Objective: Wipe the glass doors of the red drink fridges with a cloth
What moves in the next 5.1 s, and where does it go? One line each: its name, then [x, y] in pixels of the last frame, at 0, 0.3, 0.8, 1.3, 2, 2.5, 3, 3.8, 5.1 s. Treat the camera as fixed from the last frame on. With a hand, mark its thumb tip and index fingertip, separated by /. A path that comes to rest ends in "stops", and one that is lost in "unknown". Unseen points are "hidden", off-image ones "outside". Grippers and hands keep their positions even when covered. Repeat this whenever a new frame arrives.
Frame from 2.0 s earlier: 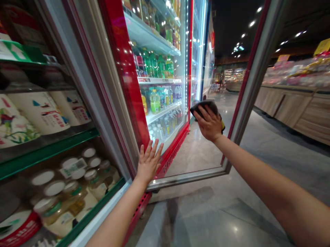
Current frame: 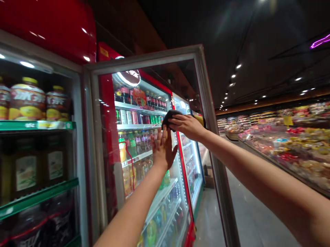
dark grey and yellow cloth: [180, 121] [208, 88] [221, 28] outside hidden hidden hidden hidden hidden
red-framed glass fridge door: [160, 196] [161, 196] [160, 212] outside hidden hidden outside outside outside
left hand: [176, 145]/[170, 128] [192, 137]/[192, 116] [239, 129]/[239, 88] unknown
right hand: [176, 129]/[169, 128] [201, 97]/[195, 98] [213, 32]/[210, 16] outside unknown

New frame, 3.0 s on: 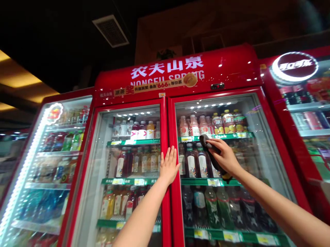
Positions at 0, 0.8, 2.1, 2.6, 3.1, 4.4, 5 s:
dark grey and yellow cloth: [213, 155] [184, 125] [163, 109] [153, 120] [148, 122] [136, 128] [132, 130]
red-framed glass fridge door: [232, 199] [218, 175] stops
left hand: [177, 163]/[176, 149] [178, 163]/[176, 151] [134, 148]/[133, 139] [131, 147]/[130, 138] [130, 148]/[127, 138] [129, 152]/[129, 142] [109, 154]/[108, 145]
right hand: [209, 149]/[204, 142] [178, 125]/[174, 121] [159, 116]/[157, 110] [148, 123]/[148, 115] [143, 123]/[144, 116] [132, 131]/[131, 126] [129, 135]/[127, 130]

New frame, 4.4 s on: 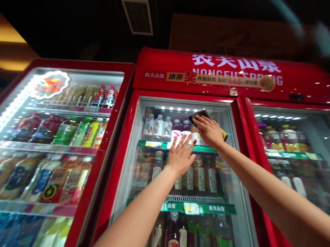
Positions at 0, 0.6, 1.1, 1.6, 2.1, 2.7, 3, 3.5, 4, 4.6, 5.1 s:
dark grey and yellow cloth: [205, 122] [201, 124] [186, 124] [181, 114] [185, 118] [180, 123] [162, 118] [153, 116] [141, 107] [133, 136] [139, 121]
left hand: [194, 155]/[195, 140] [159, 155]/[162, 141] [160, 157]/[163, 142] [161, 159]/[162, 144] [161, 160]/[162, 144] [145, 169]/[150, 153] [132, 172]/[138, 157] [134, 175]/[138, 158] [132, 177]/[135, 159] [134, 177]/[130, 158] [133, 175]/[131, 157]
right hand: [199, 125]/[194, 118] [196, 130]/[190, 123] [180, 127]/[175, 120] [170, 113]/[171, 106] [176, 117]/[173, 111] [171, 125]/[166, 120] [152, 117]/[152, 111] [143, 114]/[142, 109] [128, 110]/[127, 108] [124, 144]/[118, 143] [129, 125]/[127, 120]

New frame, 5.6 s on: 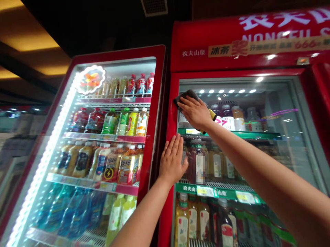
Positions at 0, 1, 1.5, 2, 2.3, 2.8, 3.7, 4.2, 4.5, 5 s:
dark grey and yellow cloth: [192, 106] [222, 101] [267, 98] [309, 100] [315, 116] [312, 119] [298, 106] [286, 112] [257, 107] [265, 111]
left hand: [185, 157]/[183, 138] [198, 146]/[202, 128] [247, 140]/[257, 120] [275, 144]/[292, 123] [279, 149]/[296, 128] [248, 156]/[260, 138] [241, 161]/[247, 142] [241, 161]/[246, 143] [240, 162]/[245, 144] [205, 157]/[211, 139]
right hand: [182, 110]/[178, 103] [212, 102]/[208, 94] [257, 98]/[252, 90] [300, 104]/[294, 93] [302, 124]/[302, 109] [303, 125]/[299, 112] [282, 108]/[277, 97] [273, 118]/[262, 109] [249, 115]/[242, 104] [252, 113]/[250, 102]

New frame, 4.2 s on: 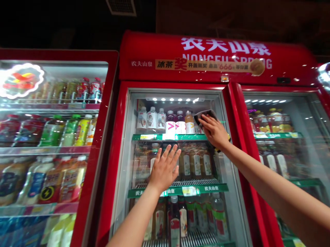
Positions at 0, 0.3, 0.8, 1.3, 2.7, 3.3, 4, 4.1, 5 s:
dark grey and yellow cloth: [209, 123] [191, 119] [197, 122] [199, 121] [173, 115] [173, 125] [162, 120] [151, 119] [126, 126]
left hand: [179, 166]/[181, 150] [179, 167]/[181, 151] [147, 166]/[150, 150] [146, 168]/[147, 152] [146, 170]/[147, 153] [146, 171]/[148, 154] [128, 181]/[135, 166] [129, 181]/[134, 166] [127, 183]/[130, 166]
right hand: [202, 128]/[196, 120] [185, 126]/[181, 117] [188, 124]/[187, 114] [191, 124]/[188, 114] [166, 118]/[161, 110] [164, 130]/[159, 121] [155, 123]/[151, 114] [145, 122]/[142, 112] [118, 131]/[113, 126]

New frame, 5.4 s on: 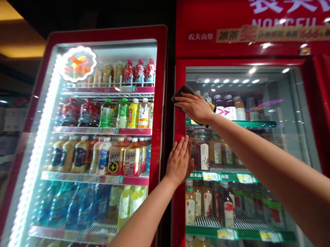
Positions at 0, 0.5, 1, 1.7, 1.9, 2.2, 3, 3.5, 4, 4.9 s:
dark grey and yellow cloth: [190, 102] [192, 130] [194, 108] [215, 102] [232, 120] [219, 113] [258, 121] [270, 116] [285, 110] [305, 117]
left hand: [192, 159]/[192, 141] [190, 172]/[188, 154] [189, 161]/[190, 143] [197, 147]/[196, 127] [198, 149]/[196, 129] [204, 140]/[201, 120] [213, 142]/[215, 122] [241, 136]/[242, 117] [246, 142]/[252, 124] [250, 139]/[258, 120]
right hand: [183, 108]/[174, 106] [187, 144]/[175, 141] [185, 115]/[177, 108] [207, 108]/[201, 99] [219, 123]/[215, 112] [212, 117]/[206, 108] [243, 120]/[241, 108] [258, 117]/[254, 105] [275, 112]/[272, 101] [299, 117]/[295, 106]

